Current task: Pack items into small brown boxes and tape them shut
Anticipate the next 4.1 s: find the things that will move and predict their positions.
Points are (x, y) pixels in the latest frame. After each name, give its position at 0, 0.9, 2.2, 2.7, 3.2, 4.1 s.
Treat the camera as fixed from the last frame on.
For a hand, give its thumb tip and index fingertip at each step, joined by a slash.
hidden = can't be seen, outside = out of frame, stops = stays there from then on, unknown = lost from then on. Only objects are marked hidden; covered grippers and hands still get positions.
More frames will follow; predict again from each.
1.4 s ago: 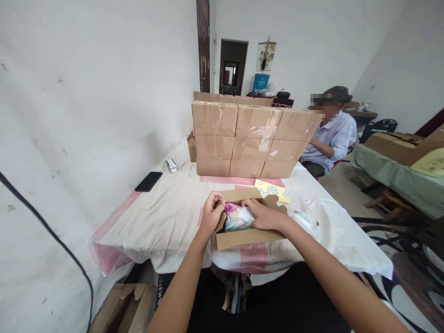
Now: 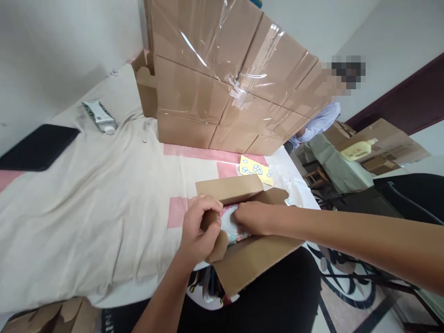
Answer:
small brown cardboard box: (246, 239) (237, 233) (234, 225) (234, 227) (223, 229) (218, 218)
left hand: (214, 218)/(218, 214) (215, 218)/(216, 217) (217, 220)/(220, 218) (218, 215)/(221, 214) (210, 205)/(196, 179) (236, 224)/(231, 212)

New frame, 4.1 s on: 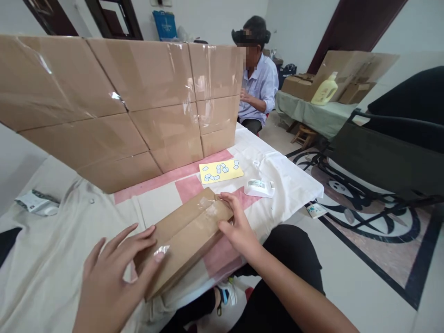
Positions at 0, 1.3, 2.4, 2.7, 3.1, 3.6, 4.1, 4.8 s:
small brown cardboard box: (186, 237) (182, 212) stops
white tape dispenser: (259, 188) (270, 184) (269, 184) (269, 183) stops
left hand: (170, 248)/(166, 235) (274, 191)/(266, 175) (274, 190)/(267, 181) (274, 191)/(270, 180) (274, 191)/(272, 178) (271, 192)/(276, 183) (271, 194)/(276, 184) (271, 192)/(272, 188)
right hand: (219, 222)/(220, 195) (265, 180)/(271, 185) (269, 177)/(281, 183) (275, 177)/(286, 184) (278, 177)/(288, 185) (275, 179)/(288, 187) (275, 180)/(286, 187) (279, 178)/(289, 186)

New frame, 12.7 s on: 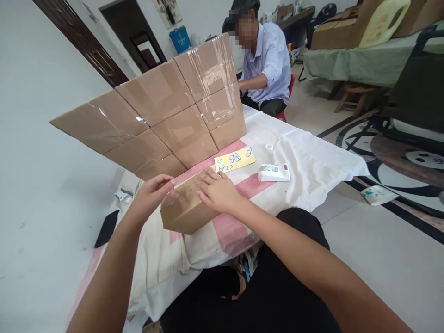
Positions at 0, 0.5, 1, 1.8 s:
strip of clear tape: (176, 195) (184, 189) (184, 192) (177, 197)
left hand: (174, 182)/(174, 188) (186, 182)/(183, 187) (191, 189)/(188, 183) (167, 184)/(171, 181)

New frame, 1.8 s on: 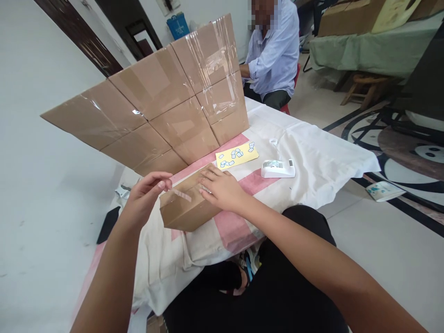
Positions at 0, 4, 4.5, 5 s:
small brown cardboard box: (192, 199) (183, 186) (185, 186) (181, 194)
strip of clear tape: (182, 195) (182, 195) (170, 198) (164, 206)
small blue-edged white label: hidden (218, 170) (213, 185) (210, 198)
right hand: (200, 191)/(198, 183) (217, 169)/(219, 170) (212, 183)/(205, 176) (213, 201)/(201, 184)

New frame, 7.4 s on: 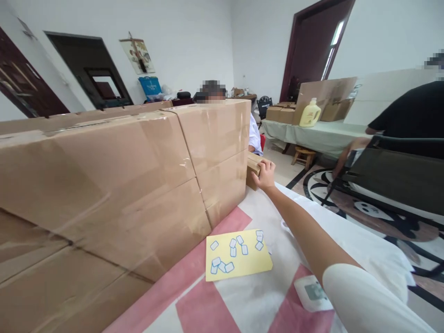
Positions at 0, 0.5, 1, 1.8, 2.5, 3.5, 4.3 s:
right hand: (252, 174)/(257, 166) (249, 174)/(250, 161) (163, 279)/(167, 270) outside unknown

